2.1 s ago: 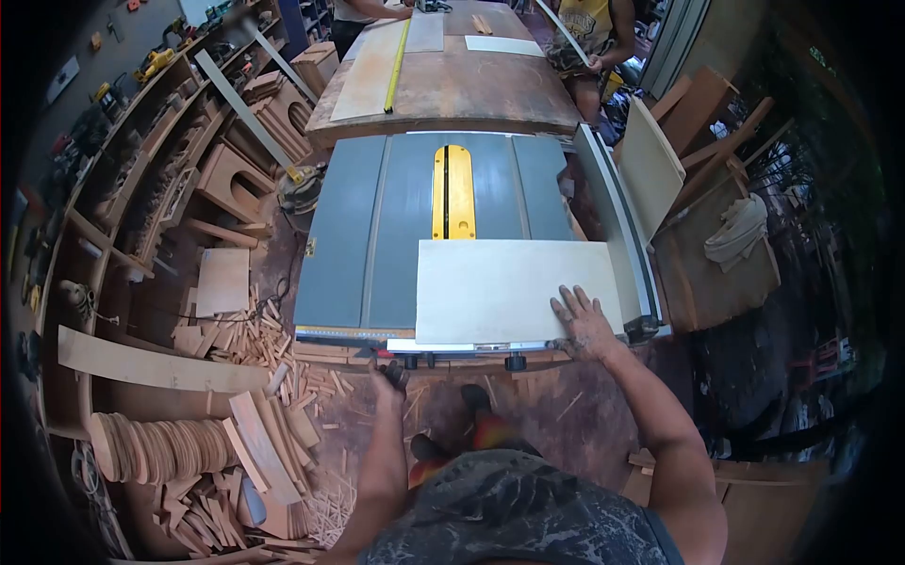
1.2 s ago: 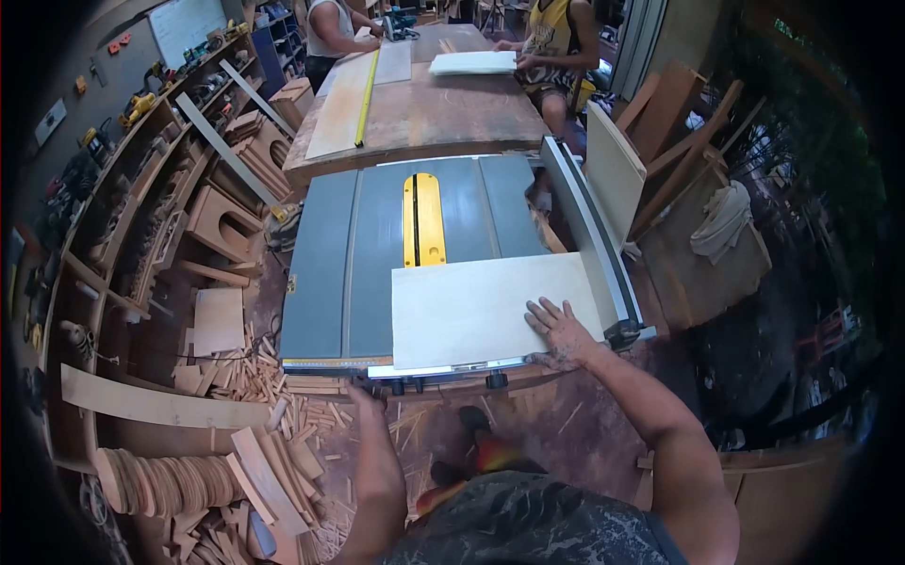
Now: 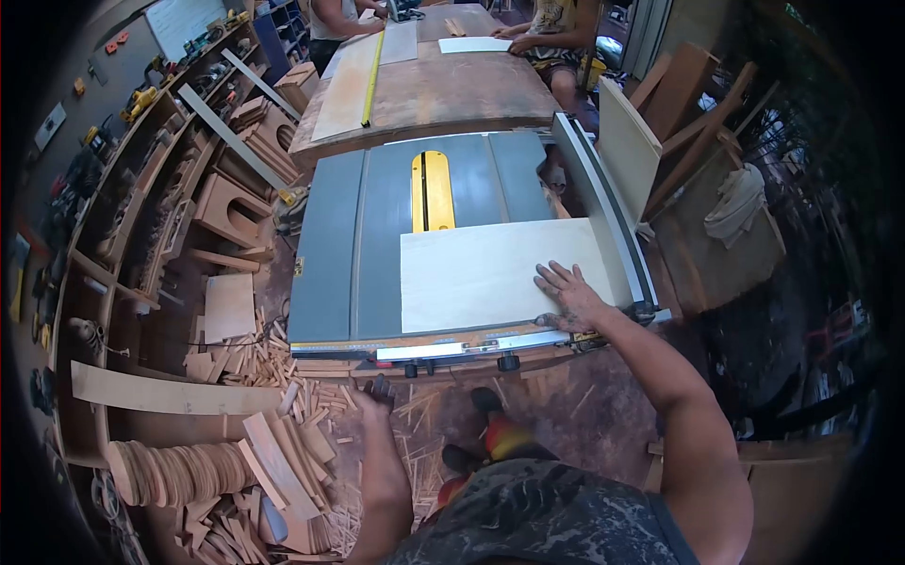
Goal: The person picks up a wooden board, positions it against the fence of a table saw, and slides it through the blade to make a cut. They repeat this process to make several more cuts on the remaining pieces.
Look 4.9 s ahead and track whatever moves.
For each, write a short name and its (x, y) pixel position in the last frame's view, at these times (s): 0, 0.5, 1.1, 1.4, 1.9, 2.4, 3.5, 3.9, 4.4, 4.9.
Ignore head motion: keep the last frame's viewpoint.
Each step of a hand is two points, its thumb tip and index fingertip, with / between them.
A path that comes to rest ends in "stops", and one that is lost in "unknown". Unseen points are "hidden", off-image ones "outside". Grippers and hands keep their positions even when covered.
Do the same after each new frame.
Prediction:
short pale plywood panel: (501, 274) (498, 252) (492, 229) (489, 217) (482, 199) (483, 168) (471, 44) stops
narrow plywood offcut strip: hidden hidden hidden hidden hidden (410, 191) (411, 192) (391, 165) (332, 443) (332, 443)
left hand: (349, 375)/(370, 376) (352, 373)/(379, 377) (352, 370)/(381, 368) (352, 370)/(380, 365) (353, 370)/(379, 362) (346, 410)/(357, 416) (427, 505)/(427, 517) (430, 494)/(427, 506) (424, 488)/(417, 498) (384, 478)/(374, 474)
right hand: (543, 320)/(541, 277) (536, 293)/(534, 255) (529, 257)/(527, 223) unknown

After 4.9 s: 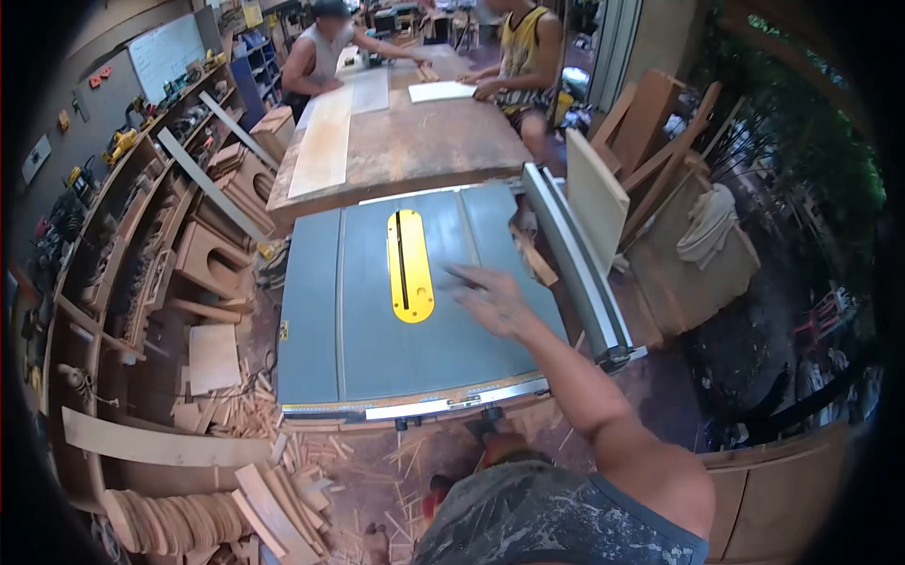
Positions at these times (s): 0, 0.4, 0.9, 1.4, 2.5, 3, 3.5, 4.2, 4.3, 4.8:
long pale plywood board: hidden (611, 209) (625, 232) (651, 226) (763, 342) (388, 535) (370, 536) (402, 397) (414, 383) (425, 358)
left hand: (382, 525)/(371, 521) (390, 522)/(379, 521) (484, 524)/(476, 524) (481, 528)/(472, 533) (568, 490)/(533, 445) outside/(485, 548) outside/(351, 564) (308, 445)/(304, 429) (305, 436)/(303, 423) (282, 397)/(288, 392)
right hand: (458, 291)/(447, 262) (626, 241)/(637, 234) (631, 199)/(618, 181) (667, 211)/(662, 182) (778, 371)/(782, 341) outside/(290, 547) outside (522, 428)/(521, 391) (518, 418)/(519, 380) (509, 400)/(494, 377)

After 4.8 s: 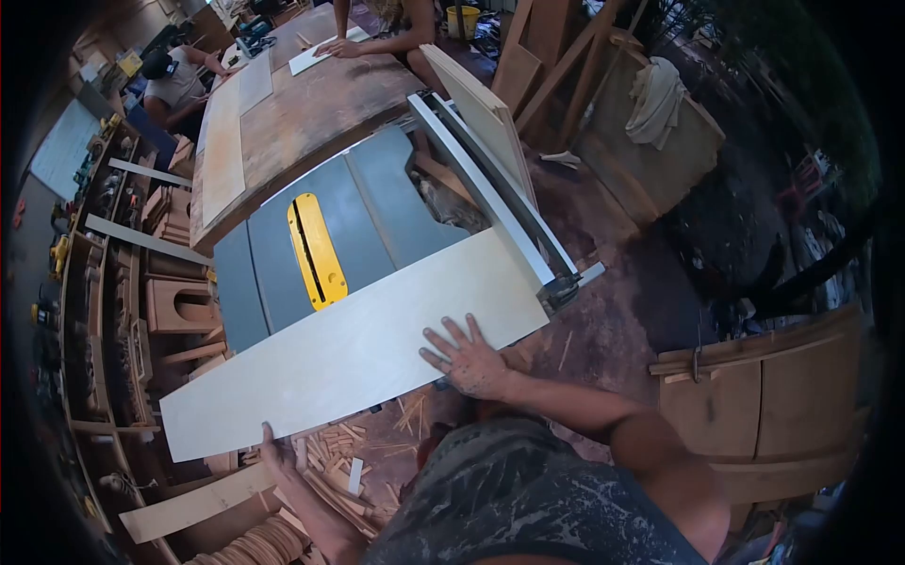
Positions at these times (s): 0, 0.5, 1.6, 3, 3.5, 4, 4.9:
long pale plywood board: (361, 343) (351, 336) (326, 355) (308, 353) (299, 355) (295, 359) (309, 353)
left hand: (258, 423)/(263, 414) (267, 414)/(277, 417) (298, 422)/(276, 407) (298, 415)/(272, 402) (302, 417)/(274, 404) (299, 416)/(272, 402) (288, 420)/(272, 404)
right hand: (447, 369)/(424, 349) (443, 371)/(418, 337) (440, 354)/(431, 312) (436, 349)/(427, 309) stops

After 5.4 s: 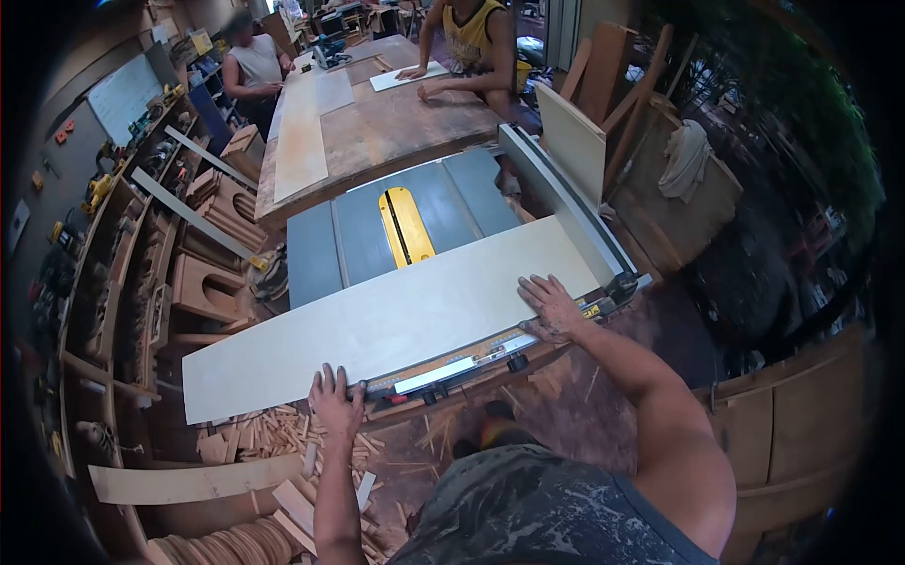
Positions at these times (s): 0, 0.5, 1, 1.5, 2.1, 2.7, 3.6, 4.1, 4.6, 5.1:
left hand: (360, 388)/(339, 370) (361, 385)/(340, 368) (363, 387)/(341, 370) (364, 388)/(346, 369) (367, 386)/(356, 362) stops

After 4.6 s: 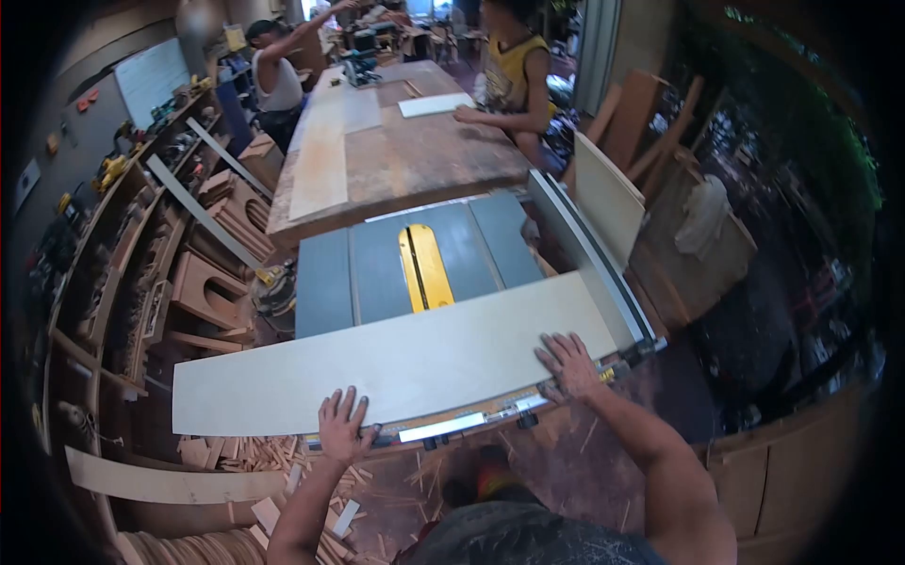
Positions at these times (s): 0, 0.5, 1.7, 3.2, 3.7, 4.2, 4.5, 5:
long pale plywood board: (399, 360) (394, 364) (377, 376) (374, 374) (375, 374) (388, 376) stops
right hand: (545, 386)/(538, 347) (530, 391)/(526, 348) (519, 401)/(503, 357) stops

